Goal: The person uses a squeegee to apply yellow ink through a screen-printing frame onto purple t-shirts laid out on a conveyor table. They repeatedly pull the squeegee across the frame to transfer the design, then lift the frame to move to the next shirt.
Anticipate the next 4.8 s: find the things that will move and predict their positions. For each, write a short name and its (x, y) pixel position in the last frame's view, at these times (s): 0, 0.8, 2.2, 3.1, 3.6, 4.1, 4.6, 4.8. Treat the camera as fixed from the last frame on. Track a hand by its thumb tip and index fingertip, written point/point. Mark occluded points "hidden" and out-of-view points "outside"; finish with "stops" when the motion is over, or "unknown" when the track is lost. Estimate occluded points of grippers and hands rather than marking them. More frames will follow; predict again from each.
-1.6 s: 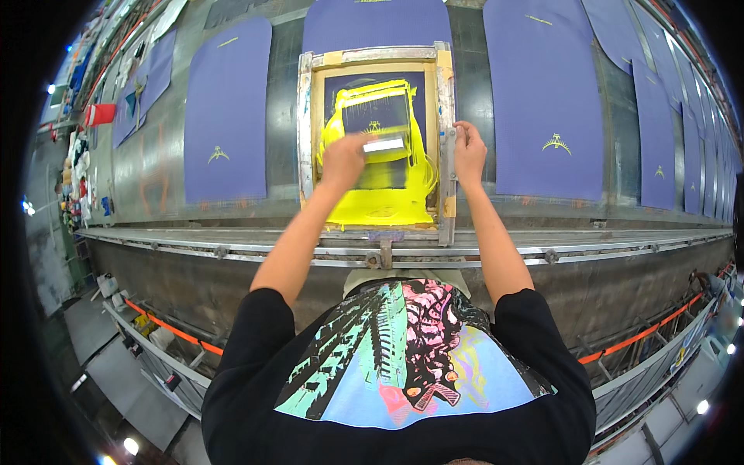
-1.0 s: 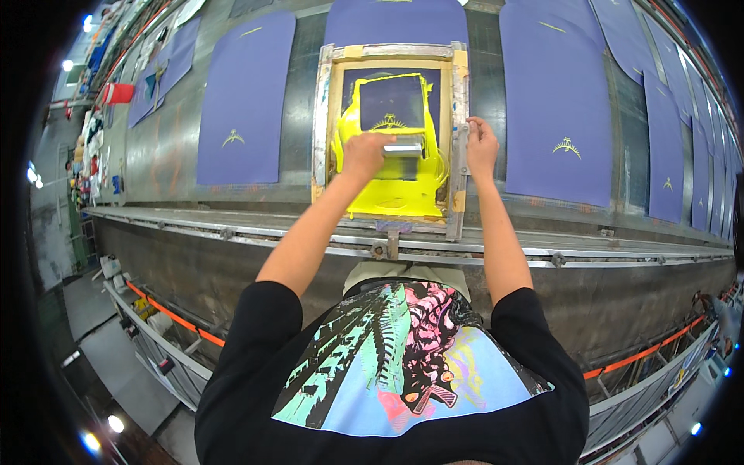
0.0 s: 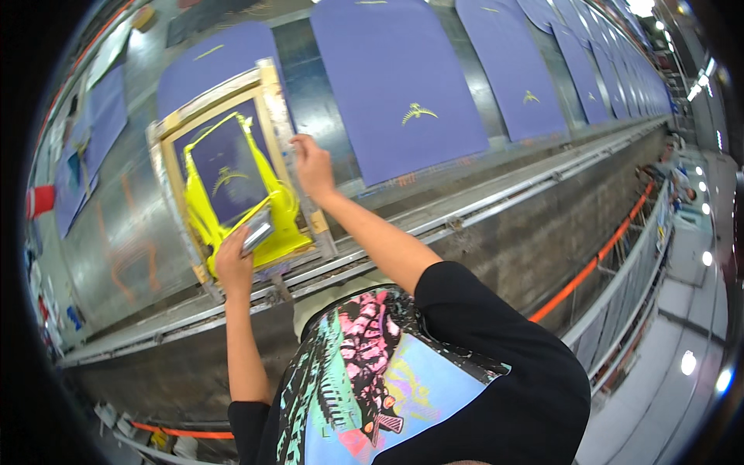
wooden screen-printing frame with yellow ink: (236, 180) (244, 185) (254, 189) (228, 189) stops
metal-handled squeegee: (252, 229) (225, 128) (270, 230) (298, 195) (304, 175) (293, 189) (307, 211) (310, 197)
left hand: (241, 256)/(243, 233) (210, 153)/(213, 135) (257, 241)/(265, 228) (289, 199)/(293, 187) (298, 176)/(301, 166) (288, 190)/(288, 180) (296, 219)/(299, 208) (302, 211)/(307, 195)
right hand: (296, 142)/(293, 141) (328, 135)/(325, 134) (320, 143)/(318, 141) (491, 161)/(490, 169) (476, 149)/(477, 154) (469, 155)/(472, 165) (473, 177)/(480, 191) (486, 167)/(485, 186)

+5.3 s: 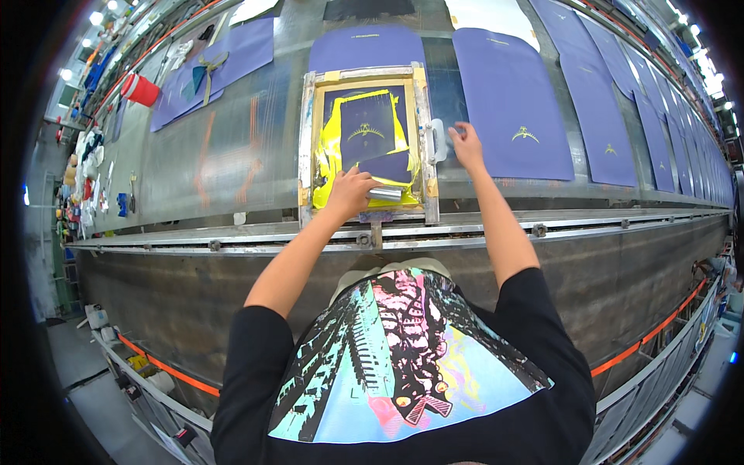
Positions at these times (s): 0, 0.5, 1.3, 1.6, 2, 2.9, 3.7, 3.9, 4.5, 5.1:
wooden screen-printing frame with yellow ink: (367, 143) (376, 136) (390, 108) (377, 115) (371, 124) (380, 116) (384, 120) (386, 125) (393, 121) (398, 123)
metal-handled squeegee: (382, 191) (364, 186) (372, 119) (341, 156) (365, 175) (374, 105) (385, 199) (380, 210) (325, 152) (342, 176)
left hand: (365, 195)/(381, 185) (343, 202)/(360, 182) (343, 130)/(358, 116) (335, 179)/(331, 173) (353, 200)/(362, 177) (353, 113)/(357, 107) (366, 214)/(381, 194) (359, 220)/(374, 200) (331, 165)/(321, 175) (349, 195)/(344, 207)
right hand: (449, 130)/(458, 125) (445, 113)/(447, 111) (472, 99)/(469, 102) (457, 99)/(456, 102) (446, 104)/(447, 108) (454, 101)/(455, 104) (453, 103)/(455, 107) (457, 105)/(459, 109) (460, 104)/(462, 105) (463, 102)/(464, 105)

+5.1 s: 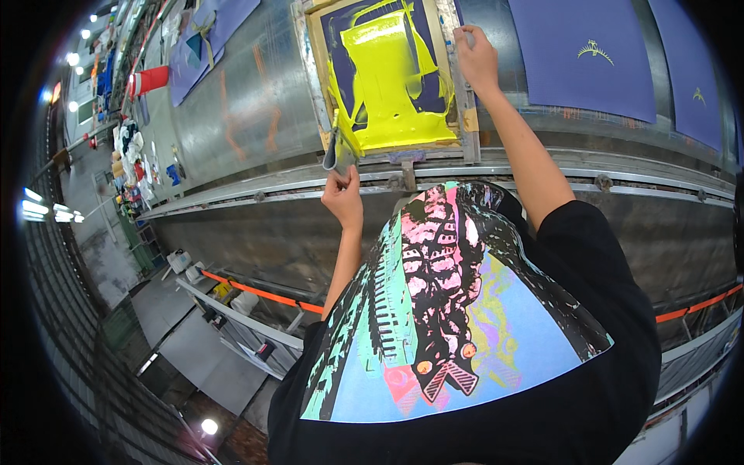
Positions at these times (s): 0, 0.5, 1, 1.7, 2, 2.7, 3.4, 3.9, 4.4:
wooden screen-printing frame with yellow ink: (385, 72) (388, 73) (393, 67) (409, 48) (350, 59) (204, 195) (202, 253) (158, 233) (159, 265)
metal-handled squeegee: (338, 149) (323, 124) (349, 106) (354, 98) (303, 124) (225, 244) (235, 290) (181, 266) (182, 292)
left hand: (351, 167)/(349, 180) (331, 138)/(321, 151) (356, 119)/(351, 131) (335, 99)/(356, 96) (282, 133)/(306, 122) (223, 255)/(229, 247) (234, 300)/(235, 292) (180, 277)/(184, 271) (180, 301)/(184, 295)
right hand: (457, 31)/(461, 31) (458, 33)/(463, 33) (461, 26)/(465, 25) (512, 23)/(508, 20) (458, 4)/outside (196, 125)/(196, 122) (181, 219)/(181, 220) (141, 196)/(143, 195) (140, 232)/(142, 232)

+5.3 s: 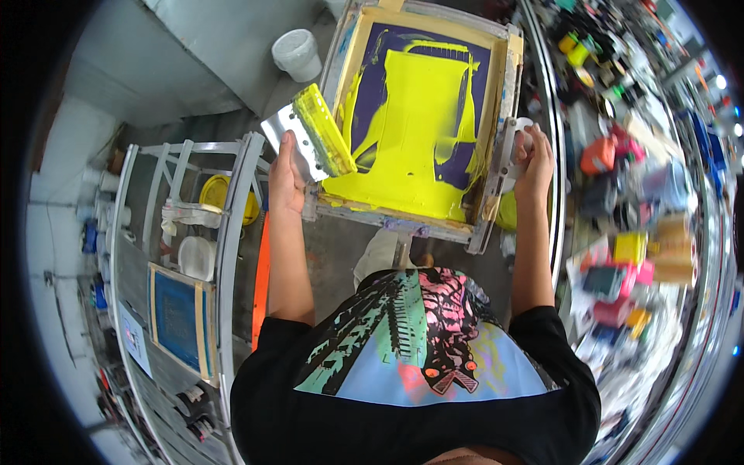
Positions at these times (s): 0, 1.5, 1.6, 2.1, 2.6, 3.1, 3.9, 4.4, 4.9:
wooden screen-printing frame with yellow ink: (416, 119) (550, 38) (526, 5) outside outside outside outside outside (592, 6)
metal-handled squeegee: (308, 136) (415, 81) (393, 34) outside outside outside outside outside outside
left hand: (284, 135)/(297, 133) (400, 70)/(378, 76) (374, 17)/(357, 31) outside outside outside outside outside outside
right hand: (536, 126)/(526, 128) (635, 52)/(627, 60) (609, 13)/(602, 19) outside outside outside (605, 1)/outside (590, 6)/(583, 1) (598, 20)/(591, 18)

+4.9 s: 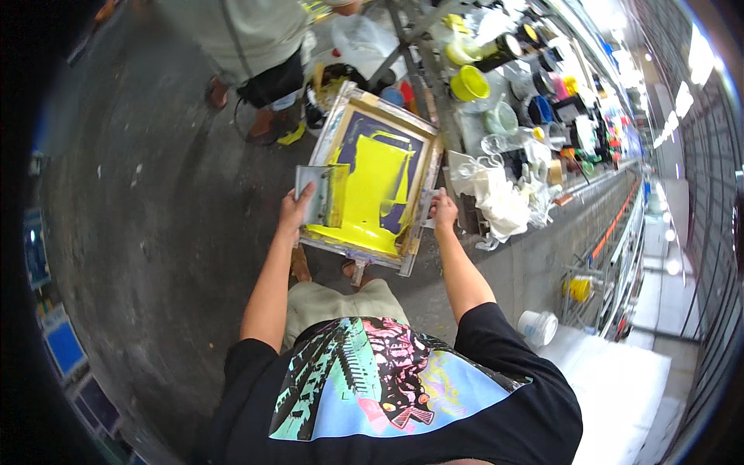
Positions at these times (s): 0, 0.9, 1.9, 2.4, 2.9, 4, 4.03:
wooden screen-printing frame with yellow ink: (372, 180) (372, 158) (389, 155) stops
metal-handled squeegee: (321, 195) (307, 158) (374, 94) (421, 115) (386, 186) (367, 151) (368, 145)
clear plastic bottle with yellow cap: (509, 141) (509, 141) (515, 268) (480, 330) (477, 322) (488, 301) (488, 301)
left hand: (310, 185)/(312, 187) (300, 150)/(298, 158) (368, 107)/(361, 100) (410, 110)/(416, 110) (375, 171)/(385, 173) (348, 152)/(365, 146) (349, 145)/(365, 139)
right hand: (442, 187)/(433, 198) (512, 126)/(540, 138) (517, 271)/(533, 257) (481, 328)/(493, 326) (479, 320)/(490, 318) (488, 299)/(499, 293) (488, 299)/(499, 294)

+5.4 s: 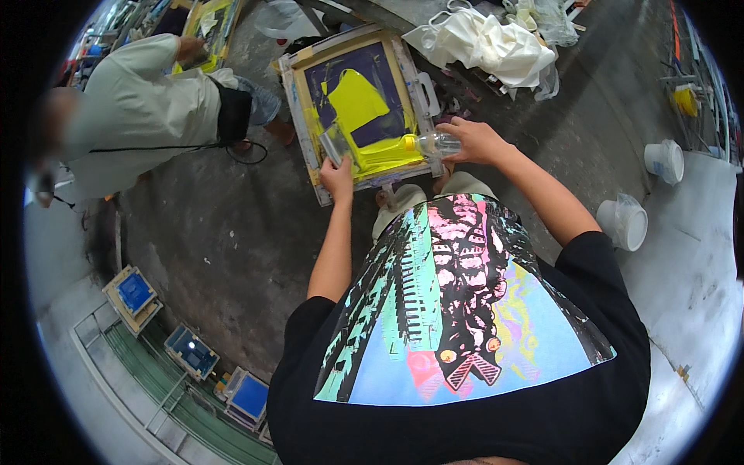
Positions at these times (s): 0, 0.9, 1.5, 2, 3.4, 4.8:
metal-handled squeegee: (336, 145) (351, 141) (327, 148) (393, 127) (326, 154) (394, 152)
clear plastic bottle with yellow cap: (435, 144) (448, 140) (460, 137) (454, 132) (450, 131) (485, 138)
left hand: (347, 156)/(342, 165) (359, 152)/(354, 158) (341, 157)/(336, 162) (396, 137)/(391, 142) (337, 160)/(331, 165) (383, 166)/(394, 150)
right hand: (446, 162)/(440, 129) (453, 152)/(440, 126) (468, 151)/(463, 119) (462, 150)/(457, 116) (442, 137)/(432, 128) (478, 149)/(492, 118)

